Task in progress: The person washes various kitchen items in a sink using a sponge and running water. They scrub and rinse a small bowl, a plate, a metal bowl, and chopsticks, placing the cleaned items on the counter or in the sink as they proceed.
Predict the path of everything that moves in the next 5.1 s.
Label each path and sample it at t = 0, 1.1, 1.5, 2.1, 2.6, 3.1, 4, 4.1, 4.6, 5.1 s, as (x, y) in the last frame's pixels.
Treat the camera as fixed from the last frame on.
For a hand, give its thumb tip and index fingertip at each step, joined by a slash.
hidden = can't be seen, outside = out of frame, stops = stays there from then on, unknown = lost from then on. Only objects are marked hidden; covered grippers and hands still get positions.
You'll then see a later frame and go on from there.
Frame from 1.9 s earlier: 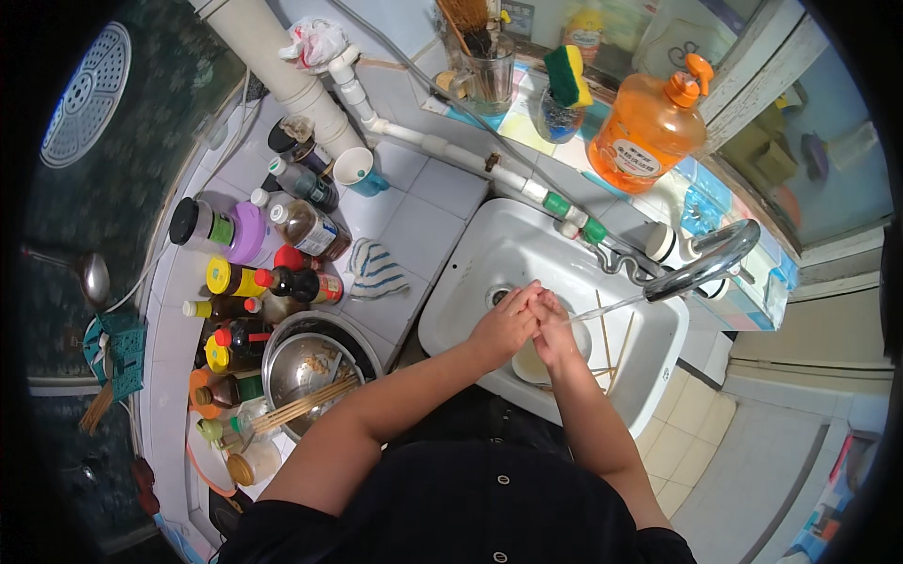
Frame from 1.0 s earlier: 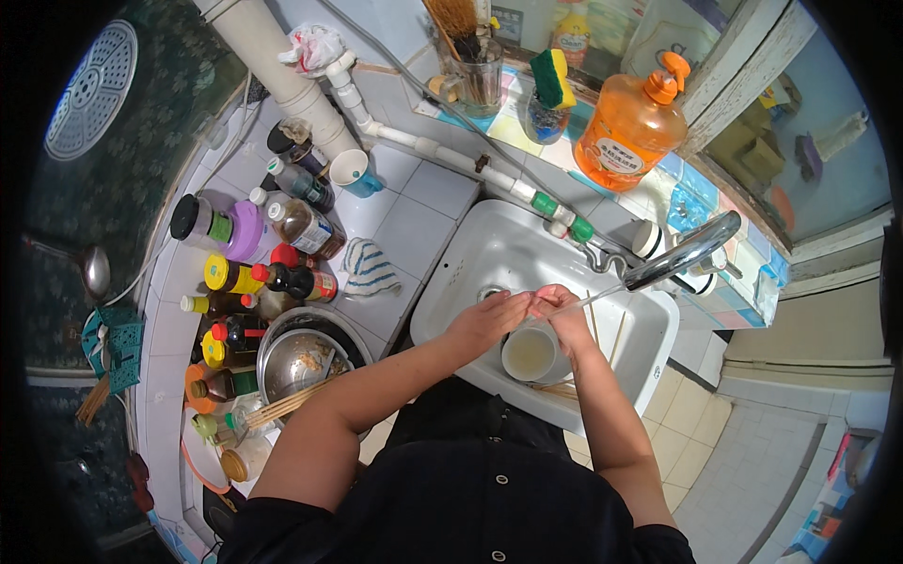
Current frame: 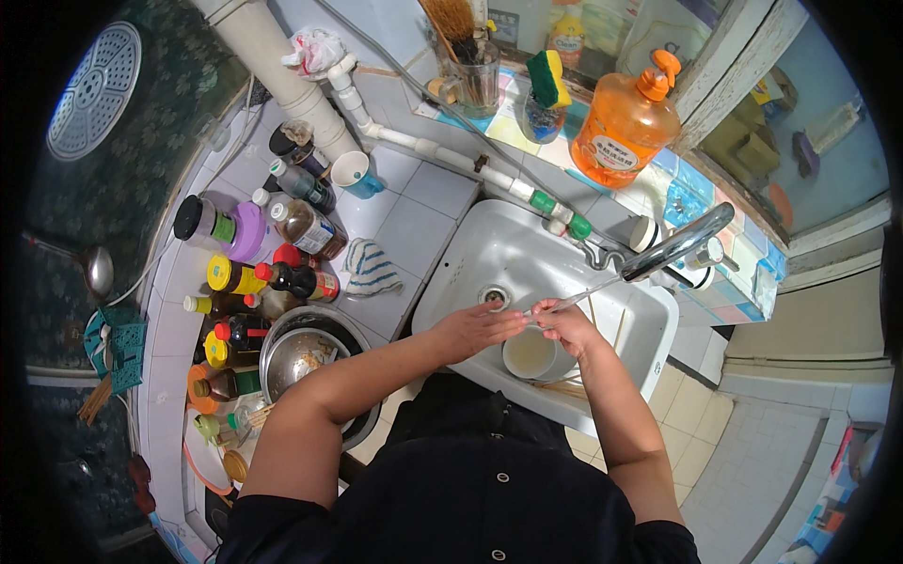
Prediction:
striped dishcloth: (371, 269) (371, 269) (371, 269) (371, 269) (427, 271) (562, 358) (600, 351) (602, 352) (608, 359) (557, 374)
small white bowl: (529, 354) (529, 354) (529, 354) (529, 354) (529, 354) (528, 353) (523, 323) (523, 318) (520, 346) (490, 334)
left hand: (490, 337)/(520, 326) (491, 340)/(520, 328) (494, 339)/(523, 323) (446, 297)/(457, 279) (423, 266)/(423, 257) (509, 348)/(504, 333) (509, 341)/(510, 342) (511, 337)/(511, 334) (498, 344)/(490, 329) (473, 338)/(456, 326)
right hand: (537, 314)/(535, 311) (524, 317)/(525, 317) (530, 311)/(531, 313) (525, 299)/(524, 303) (542, 323)/(534, 319) (565, 346)/(568, 345) (600, 353)/(601, 337) (602, 350)/(602, 334) (606, 359)/(605, 347) (554, 363)/(558, 366)

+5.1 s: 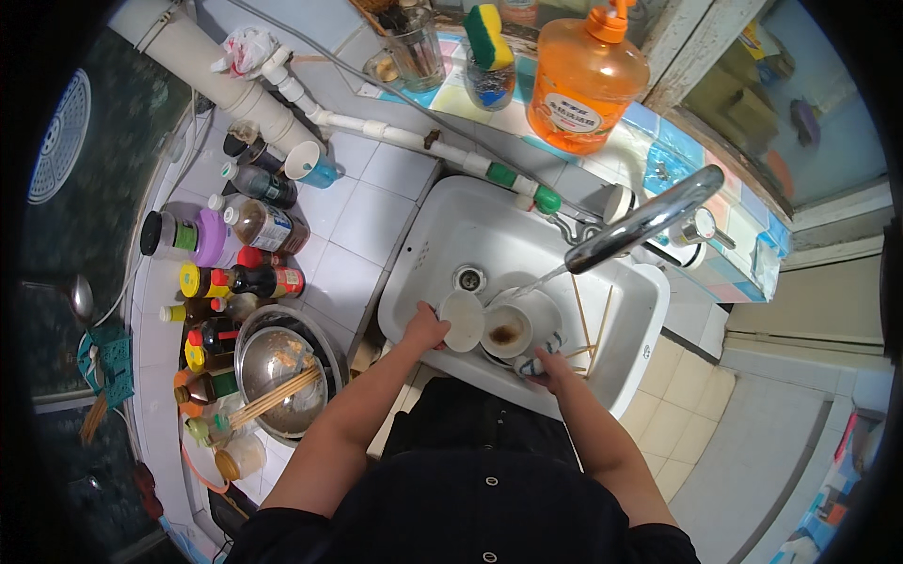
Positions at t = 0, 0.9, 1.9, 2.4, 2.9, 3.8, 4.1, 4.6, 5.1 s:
striped dishcloth: (538, 358) (517, 330) (497, 316) (498, 312) (485, 302) (462, 336) (449, 266) (466, 260) (376, 245)
small white bowl: (461, 320) (482, 310) (480, 316) stops
left hand: (444, 325)/(427, 312) (465, 314)/(457, 303) (489, 267)/(508, 272) (488, 268)/(500, 273) (461, 251)/(494, 258) (468, 252)/(491, 255) (465, 220)/(481, 213) (458, 234)/(467, 228) (376, 162)/(401, 156)
right hand: (534, 346)/(540, 349) (530, 321)/(521, 313) (505, 283)/(500, 267) (659, 262)/(696, 229) (701, 250)/(702, 246) (449, 307)/(443, 270) (477, 221)/(460, 229) (508, 190)/(485, 198) (449, 252)/(452, 221)

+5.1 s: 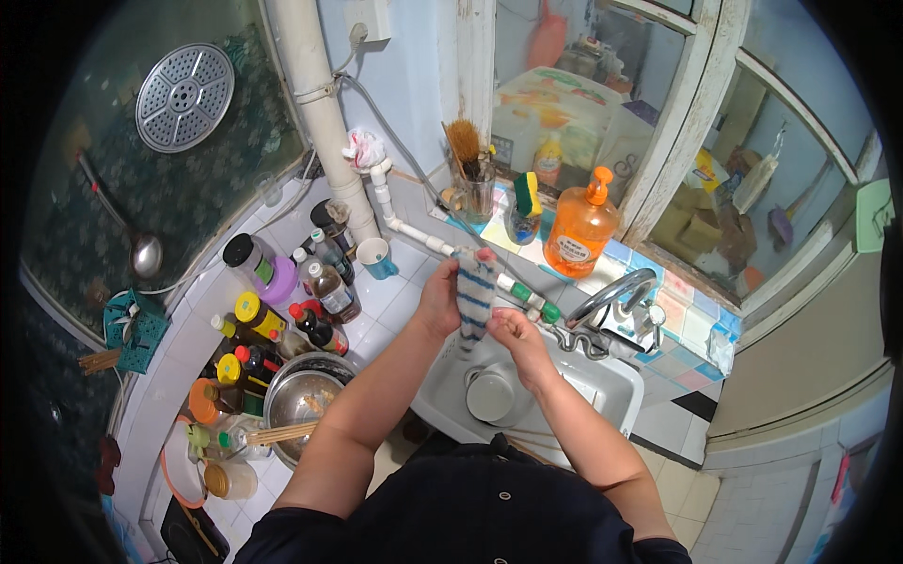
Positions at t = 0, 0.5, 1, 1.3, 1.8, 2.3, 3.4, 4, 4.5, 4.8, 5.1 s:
striped dishcloth: (474, 293) (477, 292) (502, 301) (501, 269) (529, 254) (595, 238) (574, 245) (484, 313) (490, 330) (495, 360) (508, 380)
left hand: (461, 259)/(478, 258) (456, 259)/(479, 258) (480, 287)/(477, 273) (468, 245)/(478, 231) (516, 218)/(526, 188) (549, 191)/(562, 163) (539, 192)/(552, 177) (466, 304)/(485, 292) (478, 340)/(495, 338) (462, 337)/(474, 335) (490, 373)/(488, 363)
right hand: (495, 321)/(496, 306) (491, 300)/(489, 296) (515, 274)/(515, 270) (543, 264)/(544, 259) (537, 264)/(515, 253) (629, 227)/(610, 205) (613, 231)/(586, 206) (485, 331)/(492, 305) (485, 333)/(493, 318) (527, 347)/(517, 348) (527, 390)/(525, 369)

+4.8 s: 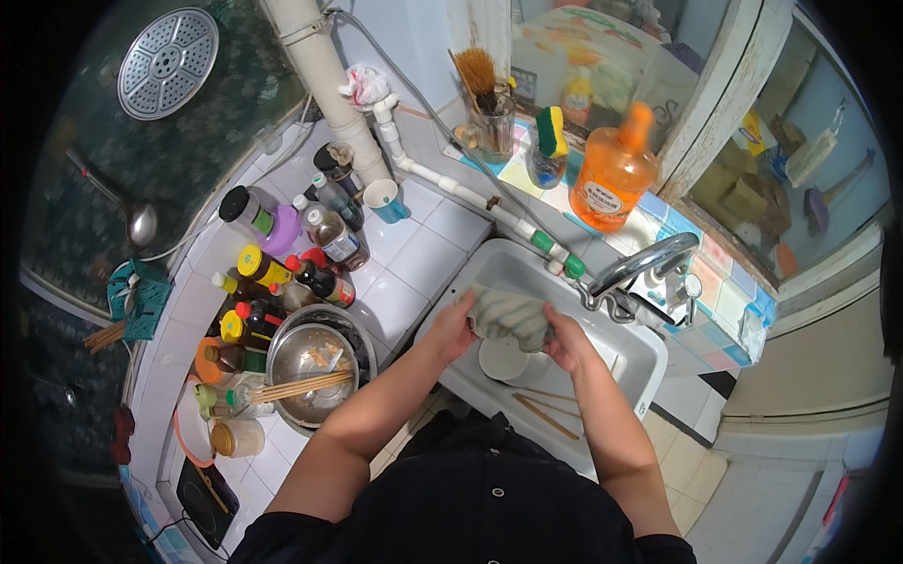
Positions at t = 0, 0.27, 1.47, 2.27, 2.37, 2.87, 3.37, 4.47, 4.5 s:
striped dishcloth: (509, 317) (523, 340) (563, 376) (547, 356) (568, 325) (544, 349) (552, 337) (541, 347) (544, 349)
small white bowl: (502, 358) (502, 358) (500, 329) (569, 377) (567, 362) (562, 333) (543, 344) (419, 266) (417, 267)
left hand: (473, 291)/(488, 288) (503, 332)/(503, 319) (480, 339)/(478, 314) (565, 331)/(559, 341) (559, 319)/(557, 327) (533, 314)/(545, 326) (525, 355)/(534, 355) (410, 289)/(405, 289) (407, 288)/(402, 289)
right hand: (546, 306)/(535, 305) (543, 353)/(542, 329) (582, 376)/(572, 367) (588, 357)/(563, 349) (586, 354)/(565, 339) (533, 364)/(532, 338) (550, 366)/(557, 340) (544, 354)/(545, 345) (545, 357)/(547, 348)

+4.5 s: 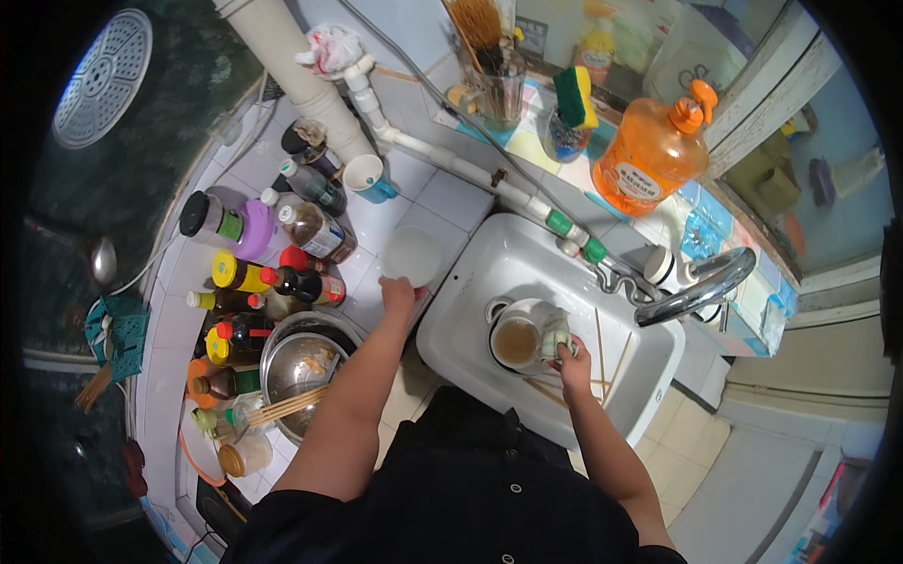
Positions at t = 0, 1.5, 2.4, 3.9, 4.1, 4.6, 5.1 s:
striped dishcloth: (557, 337) (592, 338) (551, 346) hidden (564, 353) (589, 384) (601, 404)
small white bowl: (516, 341) (535, 319) (563, 337) (402, 247) stops
white plate: (532, 317) (532, 317) (532, 317) (529, 336) (531, 333) (524, 337) (594, 357)
left hand: (402, 275)/(397, 275) (516, 309)/(506, 299) (547, 311)/(550, 313) (389, 256)/(371, 243) (497, 336)/(503, 328) (510, 358)/(510, 355) (643, 380)/(641, 376)
right hand: (559, 346)/(561, 335) (585, 358)/(588, 343) (533, 376)/(538, 340) (554, 339)/(570, 344) (557, 349)/(571, 353) (579, 378)/(587, 380) (597, 401)/(599, 401)

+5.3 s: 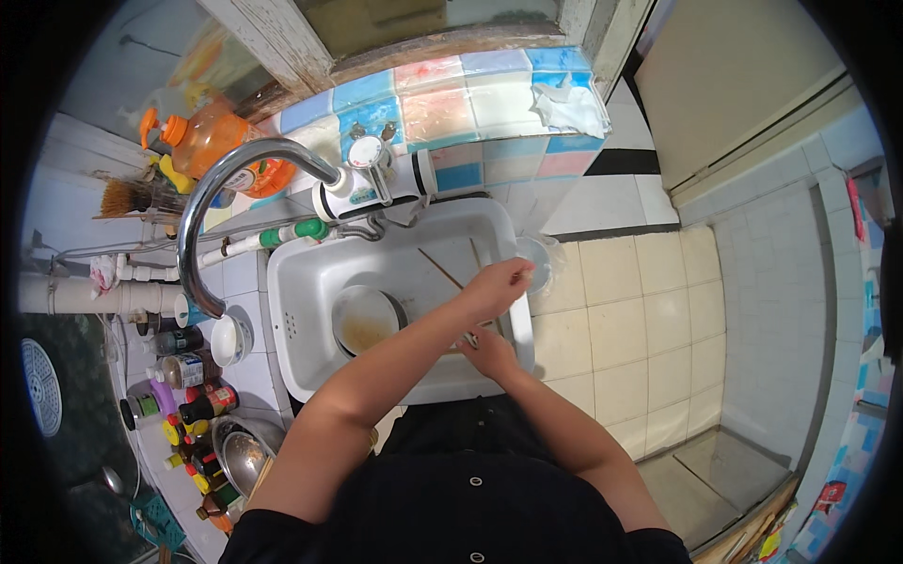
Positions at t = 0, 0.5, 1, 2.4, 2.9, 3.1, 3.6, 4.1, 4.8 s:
striped dishcloth: (471, 338) (461, 339) (459, 359) (337, 286) (284, 300) (303, 288) (324, 267) (327, 303) (296, 270)
white plate: (365, 319) (365, 319) (359, 322) (279, 340) (297, 365) (285, 353) (280, 329) (276, 304) (263, 278)
left hand: (528, 284)/(529, 265) (367, 301)/(364, 286) (356, 305)/(343, 296) (274, 333)/(298, 319) (278, 346)/(299, 330) (264, 353)/(276, 337) (271, 340)/(286, 335) (289, 330)/(304, 323) (248, 346)/(262, 333)
right hand: (459, 343)/(470, 338) (453, 345)/(464, 336) (454, 357)/(467, 350) (342, 334)/(335, 297) (298, 339)/(276, 309) (308, 308)/(301, 271) (324, 284)/(319, 274) (321, 320)/(322, 305) (293, 285)/(297, 278)

